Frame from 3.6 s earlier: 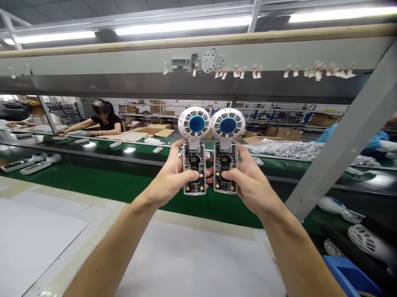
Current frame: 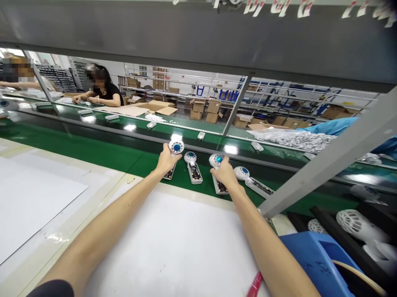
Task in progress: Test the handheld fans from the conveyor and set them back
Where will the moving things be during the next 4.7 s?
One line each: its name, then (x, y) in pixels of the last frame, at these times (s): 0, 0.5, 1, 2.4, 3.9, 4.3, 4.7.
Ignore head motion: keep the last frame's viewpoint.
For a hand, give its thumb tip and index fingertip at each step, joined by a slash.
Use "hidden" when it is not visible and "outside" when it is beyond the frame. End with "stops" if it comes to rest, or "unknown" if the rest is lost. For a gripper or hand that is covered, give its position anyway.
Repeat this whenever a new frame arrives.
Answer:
white handheld fan with blue hub: (172, 158) (130, 147) (67, 131) stops
white handheld fan with blue hub: (218, 173) (112, 144) stops
white handheld fan with blue hub: (193, 167) (193, 167) (174, 163) (190, 118) (188, 120) (188, 121) (156, 118)
white handheld fan with blue hub: (253, 182) (253, 182) (227, 178) (219, 124) (217, 125) (216, 123) (232, 131)
left hand: (180, 156)/(173, 149) (167, 156)/(165, 151) (179, 165)/(173, 164) (197, 141)/(193, 114) (199, 139)/(191, 116) (201, 137)/(192, 117) (177, 114)/(170, 119)
right hand: (212, 170)/(221, 160) (225, 172)/(227, 162) (234, 189)/(233, 183) (221, 146)/(228, 118) (224, 146)/(226, 125) (224, 143)/(227, 123) unknown

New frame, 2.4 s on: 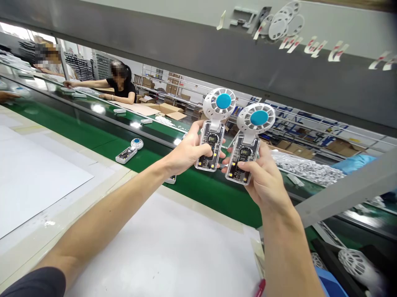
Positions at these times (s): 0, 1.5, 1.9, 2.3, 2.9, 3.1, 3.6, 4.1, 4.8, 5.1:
white handheld fan with blue hub: (214, 130) (212, 131) (212, 131) (186, 122) (259, 160) (294, 148) (200, 172) (181, 169) (163, 164) (163, 160)
white handheld fan with blue hub: (248, 143) (249, 144) (250, 143) (259, 152) (266, 158) (268, 160) (223, 182) (192, 171) stops
white handheld fan with blue hub: hidden hidden hidden (273, 197) (273, 197) (273, 197) (273, 197) (247, 184) (276, 157) (301, 147)
left hand: (215, 153)/(213, 126) (217, 151)/(210, 127) (219, 149)/(211, 128) (201, 124)/(193, 127) (216, 148)/(206, 150) (208, 153)/(205, 152) (195, 170)/(193, 161) (180, 166)/(175, 159) (162, 165)/(161, 158) (166, 158)/(162, 153)

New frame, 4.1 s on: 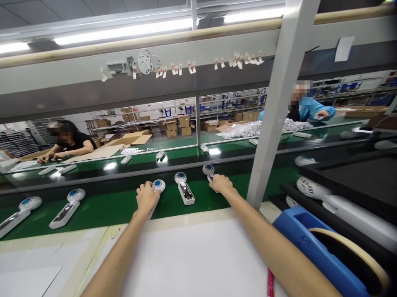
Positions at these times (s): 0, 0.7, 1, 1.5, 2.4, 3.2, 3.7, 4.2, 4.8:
white handheld fan with blue hub: (154, 196) (138, 201) (136, 197) outside stops
white handheld fan with blue hub: (212, 176) (201, 152) (198, 143) (181, 139) (127, 166) (97, 190) (66, 183) (63, 189) hidden
left hand: (159, 190)/(152, 186) (142, 200)/(139, 193) (141, 191)/(136, 188) (166, 172)/(164, 164) (166, 162)/(168, 152) (159, 157)/(160, 164) (130, 157)/(127, 163) unknown
right hand: (209, 182)/(212, 179) (203, 157)/(201, 155) (200, 152)/(200, 141) (190, 155)/(191, 129) (169, 181)/(168, 142) (163, 197)/(157, 151) (169, 179)/(170, 140) (156, 193)/(146, 178) (152, 202)/(142, 181)

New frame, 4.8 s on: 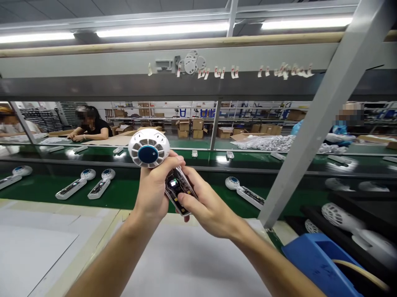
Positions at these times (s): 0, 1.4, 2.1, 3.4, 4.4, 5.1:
white handheld fan with blue hub: (164, 171) (183, 176) (178, 184) (163, 192) (137, 190) (137, 190)
white handheld fan with blue hub: (245, 192) (245, 192) (197, 184) (197, 164) (200, 153) (187, 152)
white handheld fan with blue hub: hidden hidden hidden (295, 193) (295, 193) (244, 187)
left hand: (182, 155)/(176, 159) (184, 172)/(174, 171) (182, 183)/(174, 176) (177, 173)/(174, 177) (188, 166)/(185, 155) (190, 165)/(187, 155)
right hand: (176, 195)/(167, 173) (185, 185)/(184, 179) (197, 191)/(195, 186) (198, 167)/(201, 162) (217, 175)/(217, 168) (238, 191)/(248, 185)

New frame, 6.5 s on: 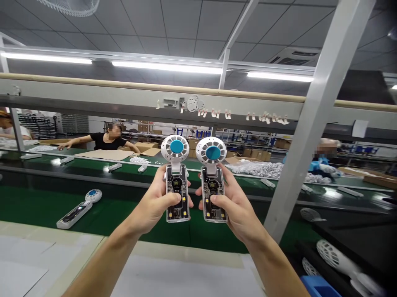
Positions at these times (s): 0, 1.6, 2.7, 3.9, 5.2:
white handheld fan with blue hub: (176, 178) (178, 182) (165, 207) (139, 204) (116, 207)
white handheld fan with blue hub: (212, 179) (210, 181) hidden (168, 216) (168, 216)
white handheld fan with blue hub: (294, 232) (294, 232) (294, 232) (294, 232) (162, 175)
white handheld fan with blue hub: hidden hidden (294, 235) (294, 235) (213, 192)
left hand: (185, 192)/(178, 170) (189, 197)/(181, 174) (174, 191)/(168, 190) (145, 201)/(139, 198) (160, 180)/(162, 178)

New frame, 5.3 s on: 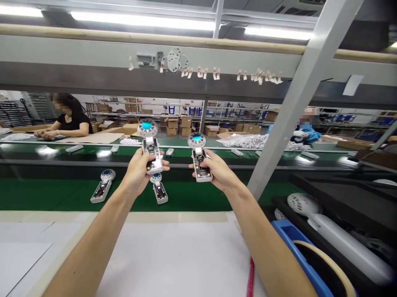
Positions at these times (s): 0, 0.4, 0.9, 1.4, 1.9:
white handheld fan with blue hub: (150, 147) (164, 143) (164, 144) (161, 144) (161, 144)
white handheld fan with blue hub: (200, 157) (204, 141) (203, 140) (199, 142) (196, 145)
left hand: (156, 156)/(154, 151) (178, 164)/(165, 137) (178, 165)/(166, 138) (175, 170)/(164, 138) (176, 164)/(164, 138)
right hand: (200, 165)/(197, 150) (201, 163)/(206, 127) (201, 164)/(205, 129) (199, 168)/(205, 129) (199, 165)/(201, 132)

